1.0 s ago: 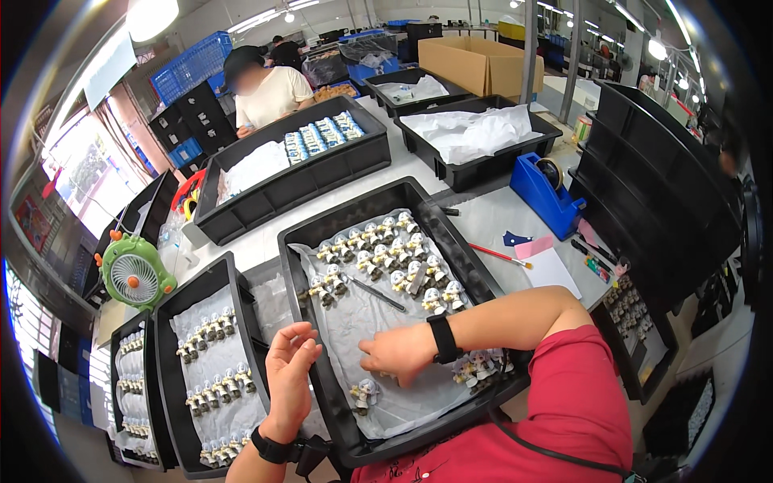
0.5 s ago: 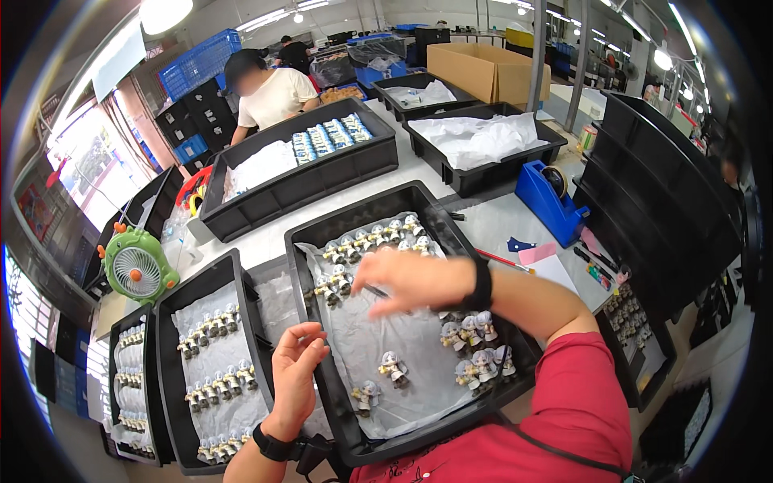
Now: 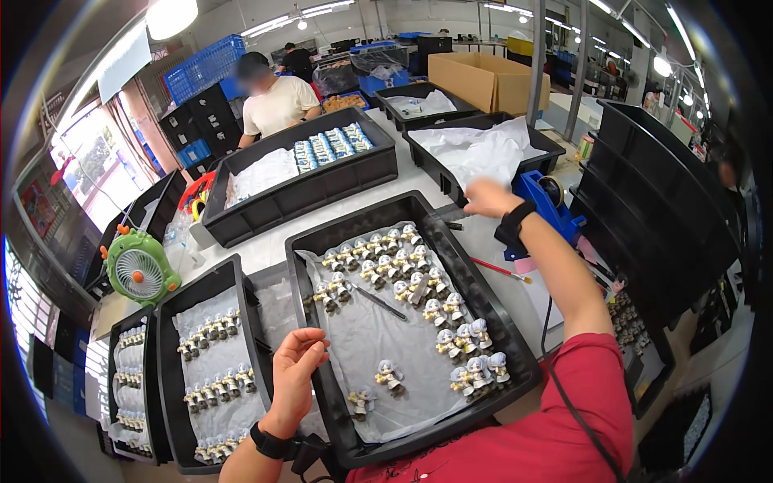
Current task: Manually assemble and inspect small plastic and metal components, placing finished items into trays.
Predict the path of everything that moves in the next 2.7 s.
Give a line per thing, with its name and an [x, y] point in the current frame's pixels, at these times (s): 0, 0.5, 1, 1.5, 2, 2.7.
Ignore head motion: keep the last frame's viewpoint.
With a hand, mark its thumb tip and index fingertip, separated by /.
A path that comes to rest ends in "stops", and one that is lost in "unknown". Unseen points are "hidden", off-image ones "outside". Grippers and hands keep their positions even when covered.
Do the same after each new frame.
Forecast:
white tissue paper sheet: [481, 152] [461, 133] [385, 314] [390, 345] [400, 339] [423, 309]
left hand: [319, 343]/[321, 333] [318, 340]/[321, 332] [300, 331]/[292, 300] [331, 337]/[308, 305] [329, 322]/[315, 290] [329, 312]/[320, 282]
right hand: [471, 209]/[470, 201] [471, 147]/[466, 130] [370, 403]/[349, 410] [418, 258]/[406, 216] [460, 224]/[460, 218] [488, 180]/[484, 177]

